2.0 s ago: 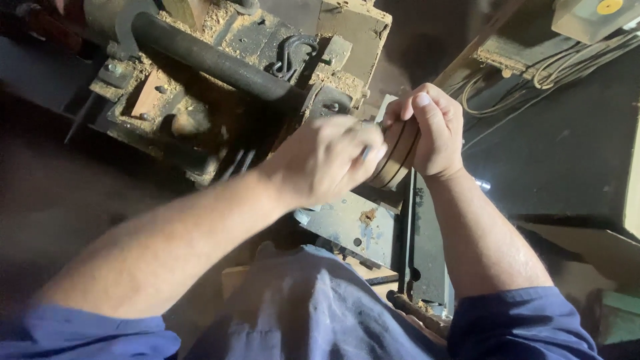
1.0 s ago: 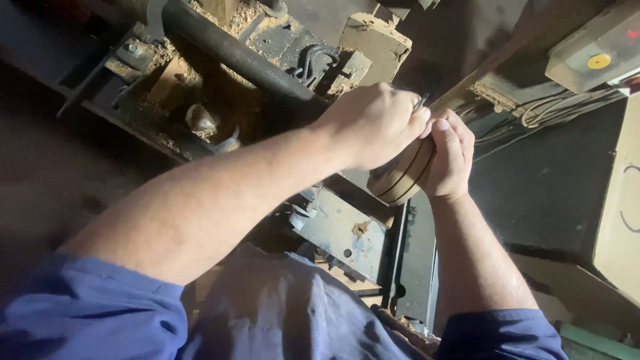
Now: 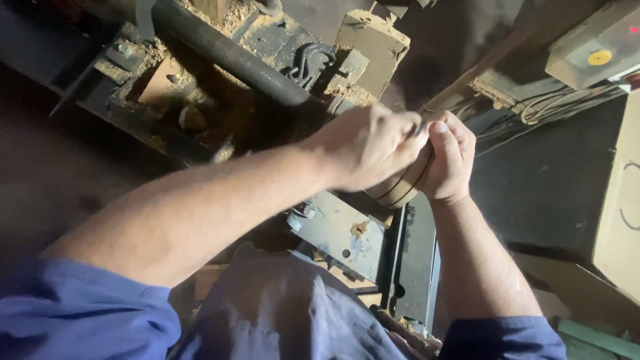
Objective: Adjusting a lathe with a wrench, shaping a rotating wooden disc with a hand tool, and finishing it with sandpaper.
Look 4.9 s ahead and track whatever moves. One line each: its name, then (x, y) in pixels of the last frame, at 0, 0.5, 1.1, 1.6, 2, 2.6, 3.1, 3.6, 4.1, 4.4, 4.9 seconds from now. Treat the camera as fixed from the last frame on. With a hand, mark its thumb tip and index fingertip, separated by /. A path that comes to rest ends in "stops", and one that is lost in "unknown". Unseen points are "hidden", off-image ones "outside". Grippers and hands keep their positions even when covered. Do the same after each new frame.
small steel wrench: (415, 130) (366, 188) (384, 138) (434, 98) (426, 126) (368, 193) (385, 109) (306, 184) (319, 189) (359, 159) (414, 92)
left hand: (421, 140)/(398, 160) (374, 203)/(374, 200) (399, 131)/(391, 140) (432, 112)/(412, 145) (429, 123)/(401, 145) (387, 193)/(384, 184) (397, 103)/(391, 108) (312, 173)/(307, 186) (329, 182)/(326, 185) (365, 156)/(371, 150) (415, 102)/(406, 134)
right hand: (433, 125)/(418, 141) (436, 125)/(416, 146) (430, 127)/(413, 146) (435, 126)/(424, 143) (435, 125)/(423, 141) (437, 121)/(420, 143) (450, 111)/(423, 130) (433, 144)/(400, 140) (461, 115)/(408, 128) (446, 128)/(400, 137) (442, 138)/(410, 142)

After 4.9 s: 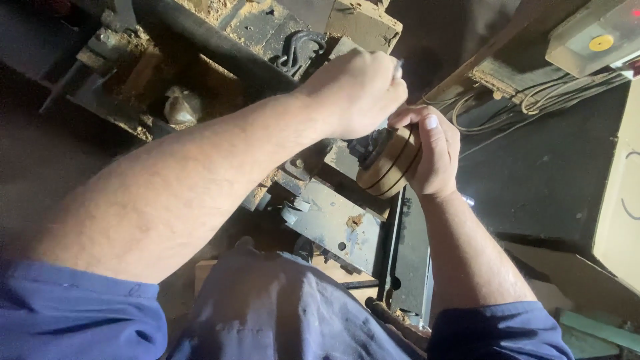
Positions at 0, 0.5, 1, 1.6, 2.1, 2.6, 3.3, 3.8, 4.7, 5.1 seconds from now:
small steel wrench: (397, 72) (407, 93) (379, 141) (387, 127) (396, 112) (392, 130) (395, 133) (360, 111) hidden hidden
grooved wooden disc: (391, 162) (386, 164) (390, 165) (392, 172) (391, 165) (386, 169) (381, 180) (385, 168) stops
left hand: (399, 83)/(391, 117) (409, 100)/(390, 118) (386, 149)/(383, 137) (396, 126)/(382, 143) (394, 125)/(386, 137) (388, 142)/(382, 146) (389, 142)/(381, 153) (370, 115)/(361, 123) (406, 96)/(387, 119) (407, 120)/(389, 129)
right hand: (426, 119)/(394, 126) (417, 126)/(408, 141) (409, 130)/(389, 130) (420, 126)/(400, 133) (419, 114)/(393, 123) (408, 128)/(392, 114) (403, 143)/(393, 116) (423, 123)/(387, 130) (414, 125)/(400, 136) (411, 120)/(403, 138)

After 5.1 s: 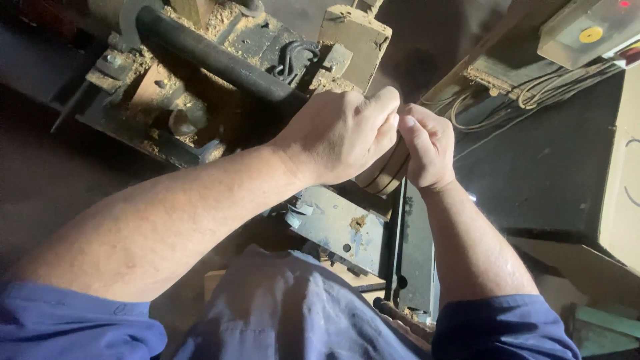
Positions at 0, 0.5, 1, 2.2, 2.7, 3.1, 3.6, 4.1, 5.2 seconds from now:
small steel wrench: hidden hidden hidden (250, 284) (181, 240) (106, 202) (130, 114) (138, 100) (147, 110)
grooved wooden disc: (386, 167) (392, 163) (386, 162) (389, 158) (381, 159) (297, 180) (373, 160) (387, 158) (371, 166)
left hand: (396, 116)/(381, 126) (363, 157)/(357, 175) (336, 124)/(334, 141) (192, 289)/(204, 291) (87, 270)/(105, 263) (4, 243)/(16, 233) (37, 136)/(59, 127) (72, 115)/(87, 109) (137, 232)/(141, 228)
right hand: (404, 118)/(398, 137) (406, 114)/(387, 135) (406, 117)/(382, 134) (397, 109)/(373, 123) (387, 143)/(396, 134) (252, 186)/(262, 170) (369, 155)/(371, 135) (391, 153)/(392, 134) (367, 161)/(362, 142)

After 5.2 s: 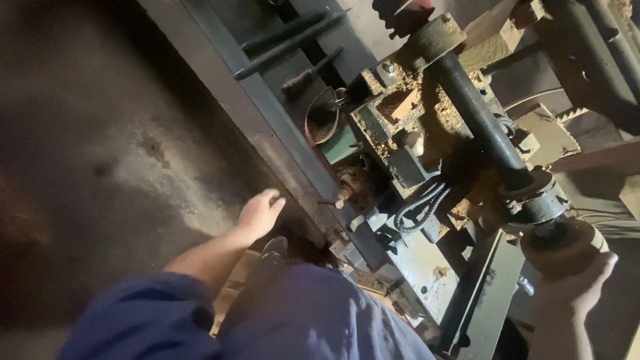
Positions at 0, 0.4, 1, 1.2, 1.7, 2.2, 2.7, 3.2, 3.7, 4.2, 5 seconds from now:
reddish folded sandpaper strip: (321, 117) (321, 117) (309, 121) (278, 144) (311, 113) (438, 286) (446, 308) (430, 277) (425, 267) (428, 258) (432, 258)
left hand: (283, 199)/(277, 195) (327, 146)/(317, 138) (302, 147)/(298, 156) (270, 158)/(270, 175) (287, 156)/(282, 150) (389, 281)/(399, 271) (422, 308)/(419, 298) (419, 296)/(410, 283) (419, 288)/(411, 279) (428, 290)/(414, 272) (427, 289)/(420, 290)
right hand: (611, 255)/(582, 231) (617, 255)/(580, 225) (548, 223)/(558, 217) (533, 224)/(550, 222) (619, 250)/(595, 236) (622, 284)/(616, 277) outside outside outside outside outside

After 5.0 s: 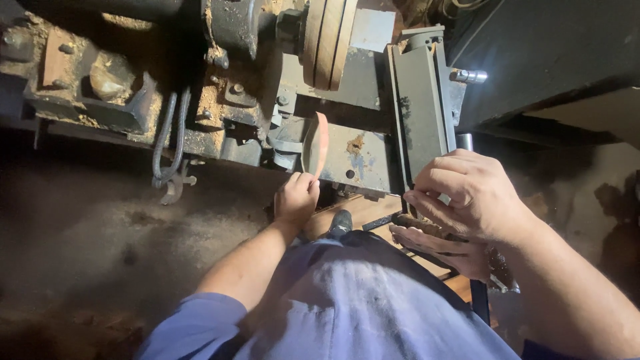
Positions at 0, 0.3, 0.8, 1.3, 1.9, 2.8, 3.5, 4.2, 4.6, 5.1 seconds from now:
blue-grey folded sandpaper strip: (241, 152) (241, 152) (248, 147) (268, 150) (301, 155) (272, 330) outside (92, 346) (165, 308) (177, 281)
left hand: (314, 184)/(313, 189) (319, 187)/(312, 178) (257, 142)/(251, 154) (248, 147)/(255, 156) (285, 191)/(286, 190) (250, 347)/(235, 346) outside/(129, 308) outside/(176, 342) (190, 312)/(202, 310) (199, 285)/(205, 290)
right hand: (407, 194)/(423, 197) (408, 193)/(425, 197) (407, 191)/(422, 194) (408, 190)/(422, 191) (411, 193)/(423, 193) outside/(267, 316) outside (263, 267)/(262, 262) (346, 208)/(345, 212) (358, 201)/(352, 196)

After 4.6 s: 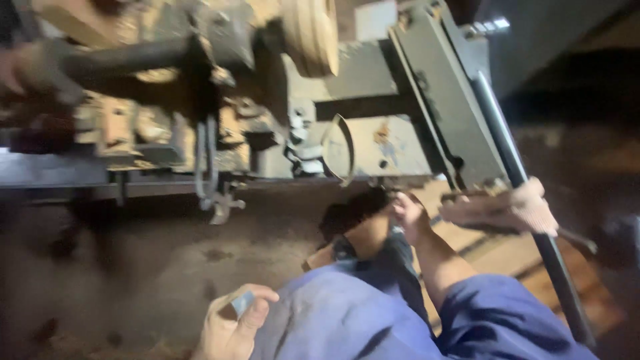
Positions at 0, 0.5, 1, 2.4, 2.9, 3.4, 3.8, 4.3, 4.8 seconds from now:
blue-grey folded sandpaper strip: (242, 303) (248, 279) (259, 272) (111, 322) (264, 134) (336, 94) (341, 44) outside outside
left hand: (262, 301)/(274, 303) (267, 278)/(274, 285) (276, 280)/(284, 280) (97, 293)/(100, 267) (222, 187)/(224, 202) (310, 143)/(341, 126) (311, 109)/(314, 97) (309, 52)/(306, 7) (306, 45)/outside
right hand: (400, 196)/(399, 199) (410, 185)/(403, 183) (411, 187)/(407, 186) outside/(117, 355) (313, 94)/(319, 95) (376, 47)/(357, 42) (348, 20)/(338, 0) outside outside

